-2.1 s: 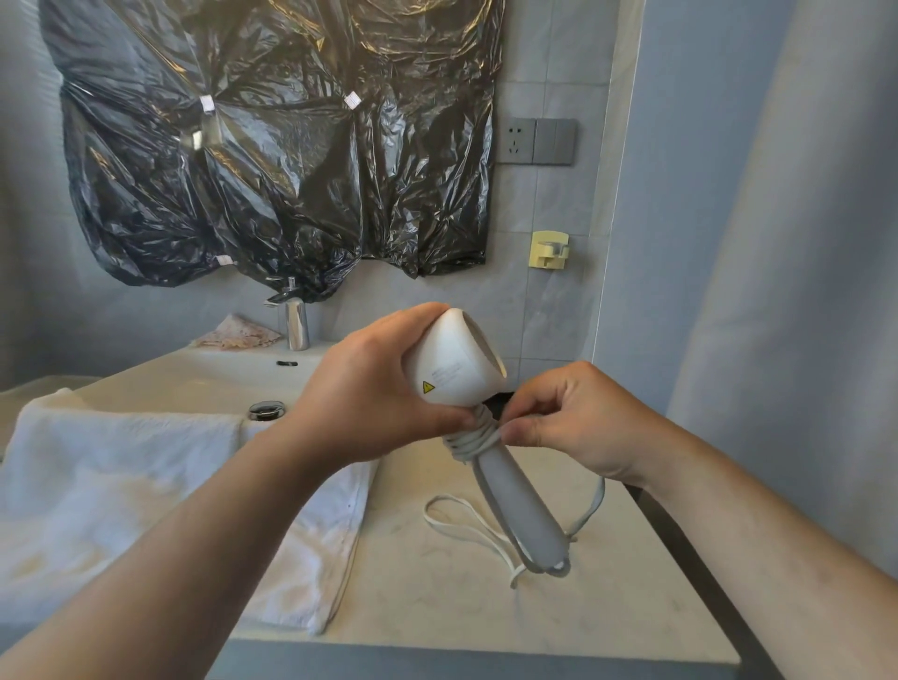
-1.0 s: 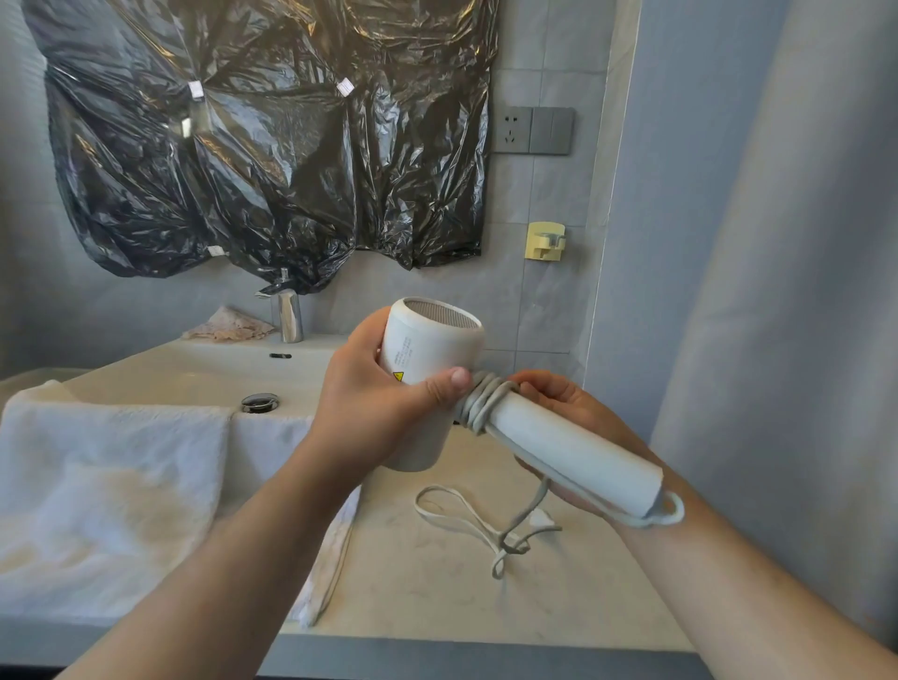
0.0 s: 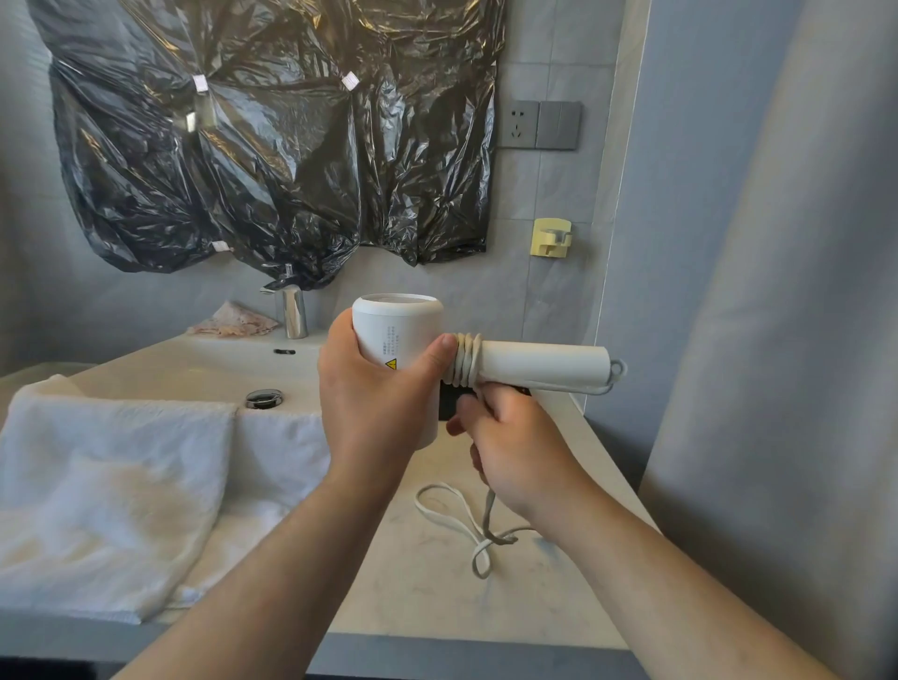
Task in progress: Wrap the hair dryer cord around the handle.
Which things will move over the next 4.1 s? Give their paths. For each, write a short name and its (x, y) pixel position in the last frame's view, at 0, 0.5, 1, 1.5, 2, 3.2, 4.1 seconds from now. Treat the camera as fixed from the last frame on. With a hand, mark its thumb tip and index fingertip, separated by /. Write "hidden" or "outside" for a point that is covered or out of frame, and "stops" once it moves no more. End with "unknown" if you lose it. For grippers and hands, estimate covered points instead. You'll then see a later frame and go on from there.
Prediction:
white hair dryer: (435, 365) (440, 365) (448, 380) (448, 393) (453, 402) (448, 375) (470, 402)
white power cord with plug: (488, 470) (499, 411) (499, 455) (497, 421) (495, 430) (495, 422) (531, 411)
left hand: (447, 334)/(401, 327) (460, 348)/(391, 332) (453, 354)/(414, 360) (454, 371)/(410, 370) (487, 377)/(387, 346) (483, 377)/(413, 330) (493, 400)/(432, 323)
right hand: (463, 392)/(449, 408) (493, 354)/(494, 412) (485, 355)/(469, 401) (490, 380)/(474, 418) (471, 433)/(473, 439) (494, 432)/(506, 458) (510, 401)/(512, 414)

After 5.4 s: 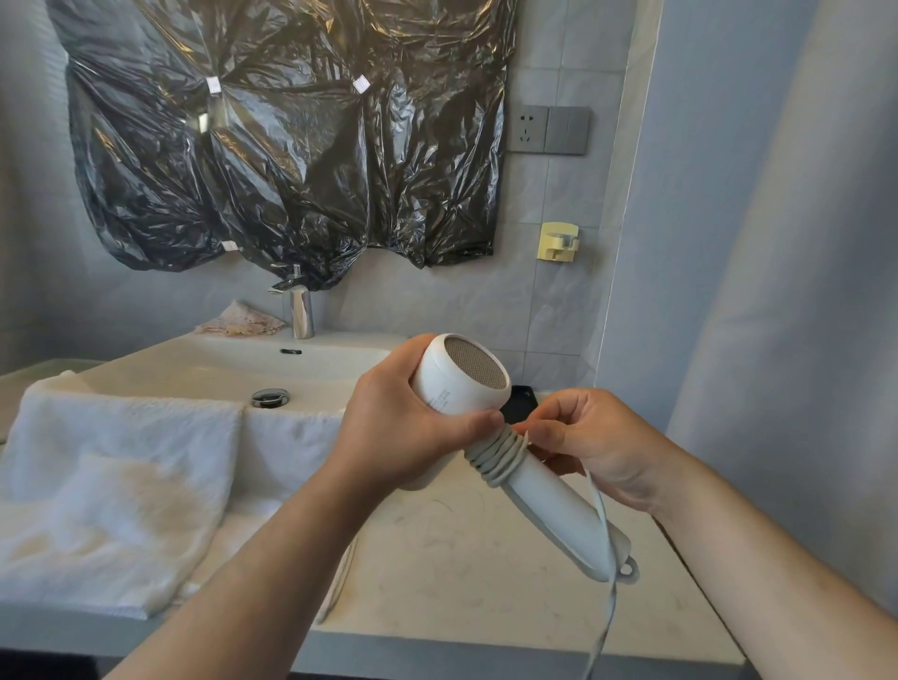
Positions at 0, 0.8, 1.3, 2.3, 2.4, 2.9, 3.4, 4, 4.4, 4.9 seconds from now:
white hair dryer: (477, 428) (473, 429) (461, 416) (425, 378) (423, 373) (446, 383) (459, 408) (476, 429) (483, 443) (458, 468)
white power cord with plug: (522, 444) (508, 440) (503, 430) (476, 431) (476, 429) (469, 438) (495, 445) (500, 456) (502, 462) (491, 482)
left hand: (503, 412)/(466, 351) (476, 390)/(459, 371) (455, 368)/(442, 382) (451, 366)/(390, 337) (453, 365)/(387, 327) (474, 381)/(423, 309) (490, 378)/(440, 338) (521, 506)/(437, 281) (524, 490)/(448, 299) (458, 433)/(442, 425)
right hand: (522, 439)/(519, 438) (547, 418)/(523, 423) (507, 443)/(500, 444) (486, 448)/(501, 436) (488, 443)/(498, 425) (477, 441)/(484, 429) (513, 437)/(492, 426) (515, 463)/(510, 458) (509, 471)/(521, 471) (553, 475)/(517, 471)

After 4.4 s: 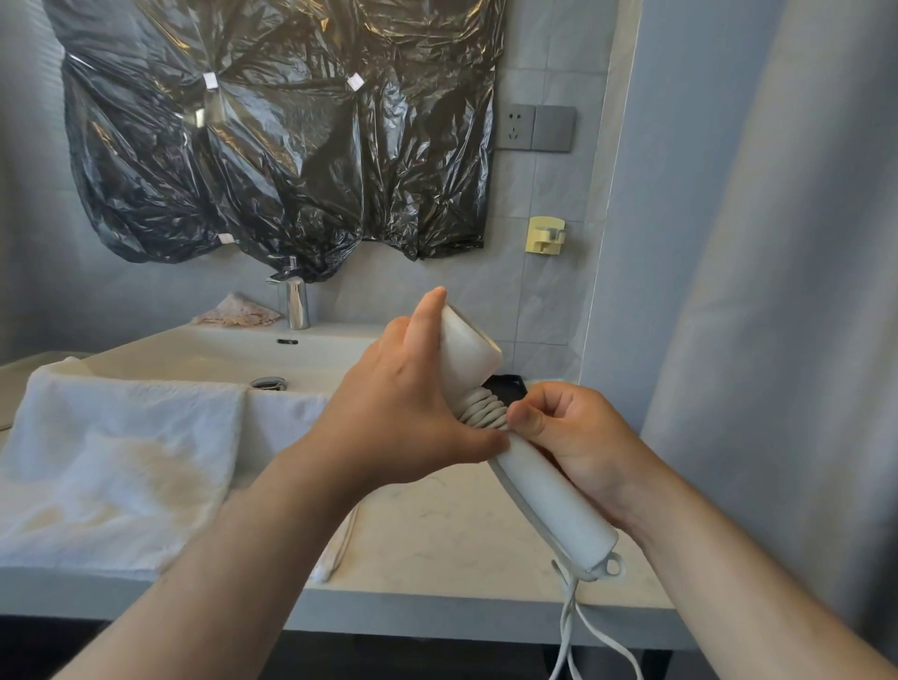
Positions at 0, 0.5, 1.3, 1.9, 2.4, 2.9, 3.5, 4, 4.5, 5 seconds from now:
white hair dryer: (477, 400) (455, 426) (439, 379) (441, 369) (453, 375) (456, 398) (476, 416) (462, 435) (454, 417) (457, 405)
white power cord with plug: (494, 415) (485, 431) (484, 399) (487, 421) (502, 425) (495, 436) (500, 440) (493, 458) (486, 449) (490, 423)
left hand: (514, 439)/(445, 273) (455, 392)/(439, 391) (448, 350)/(407, 352) (463, 361)/(405, 337) (482, 384)/(430, 338) (483, 395)/(434, 335) (521, 486)/(449, 310) (481, 422)/(433, 382) (465, 406)/(443, 346) (457, 382)/(436, 353)
right hand: (500, 417)/(511, 426) (538, 418)/(508, 425) (476, 420)/(457, 407) (483, 443)/(494, 477) (501, 427)/(513, 435) (494, 444)/(512, 431) (526, 432)/(541, 441) (514, 461)/(526, 455) (513, 445)/(553, 455) (533, 405)/(512, 409)

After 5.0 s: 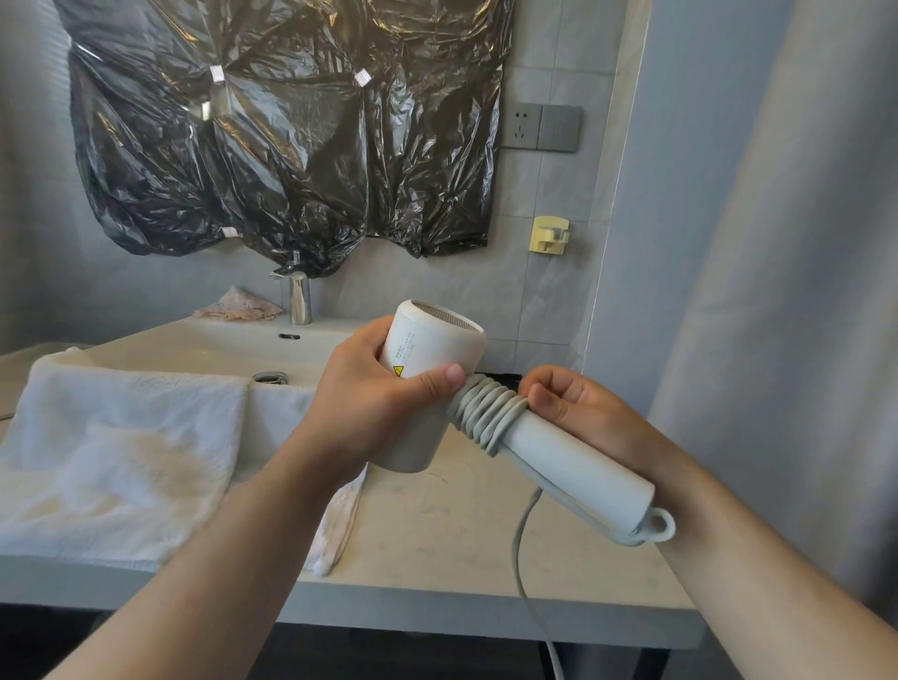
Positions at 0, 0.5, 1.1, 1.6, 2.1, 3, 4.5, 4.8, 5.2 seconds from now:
white hair dryer: (463, 400) (459, 402) (440, 388) (420, 372) (434, 365) (455, 395) (432, 364) (425, 354) (433, 356)
white power cord with plug: (497, 418) (499, 423) (494, 415) (473, 408) (485, 412) (497, 432) (488, 383) (478, 386) (489, 394)
left hand: (463, 377)/(442, 348) (461, 375)/(435, 343) (455, 363)/(416, 345) (436, 355)/(388, 345) (461, 368)/(415, 335) (475, 394)/(438, 338) (441, 342)/(400, 329) (444, 346)/(393, 319) (461, 367)/(405, 293)
right hand: (541, 400)/(518, 404) (554, 403)/(524, 399) (491, 433)/(498, 415) (477, 438)/(485, 464) (492, 431)/(489, 424) (502, 434)/(517, 429) (485, 416)/(469, 405) (477, 423)/(479, 457) (499, 419)/(498, 441)

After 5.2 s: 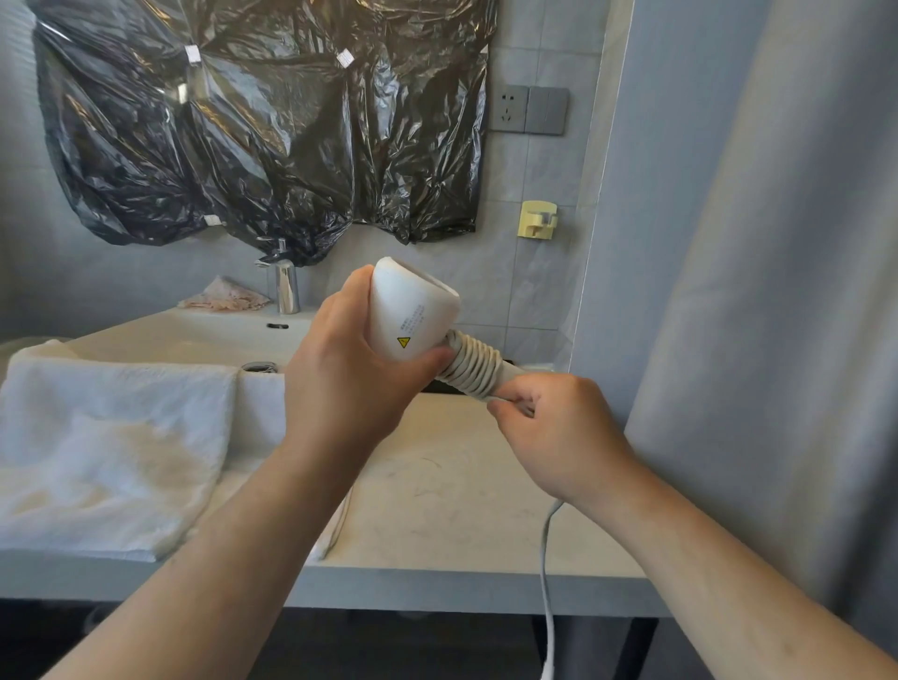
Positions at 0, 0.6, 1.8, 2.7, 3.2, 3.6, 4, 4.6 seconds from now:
white hair dryer: (424, 336) (418, 358) (440, 412) (415, 368) (396, 374) (422, 403) (426, 416) (437, 400)
white power cord with plug: (480, 374) (475, 395) (479, 431) (457, 361) (452, 389) (464, 435) (472, 431) (477, 393)
left hand: (452, 347)/(395, 274) (443, 365)/(396, 322) (427, 395)/(424, 347) (402, 347)/(387, 348) (407, 365)/(378, 341) (430, 404)/(405, 350) (424, 401)/(412, 367) (418, 382)/(415, 385)
right hand: (490, 398)/(490, 420) (487, 414)/(477, 378) (535, 417)/(525, 415) (486, 388)/(463, 400) (477, 419)/(486, 457) (495, 430)/(492, 441) (528, 406)/(520, 406) (512, 404)/(516, 386)

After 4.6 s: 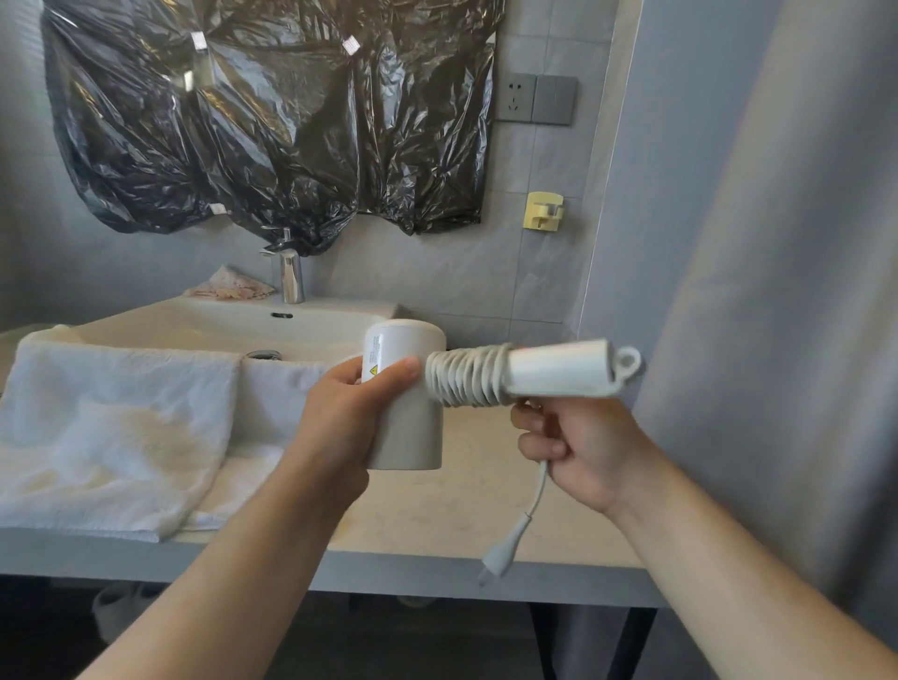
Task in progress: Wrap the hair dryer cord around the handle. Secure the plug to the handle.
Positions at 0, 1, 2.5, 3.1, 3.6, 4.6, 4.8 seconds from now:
white hair dryer: (438, 386) (480, 473) (482, 484) stops
white power cord with plug: (477, 379) (478, 454) (502, 448) (491, 451) (485, 442) stops
left hand: (418, 367)/(415, 371) (464, 447)/(457, 405) (482, 457)/(467, 423) (482, 458)/(462, 413) (480, 461)/(465, 417) (465, 455)/(467, 455) (465, 454)/(465, 447)
right hand: (512, 390)/(517, 371) (477, 398)/(473, 428) (527, 493)/(522, 500) (527, 463)/(507, 446) (499, 443)/(500, 416) (489, 440)/(504, 424) (483, 448)/(500, 425)

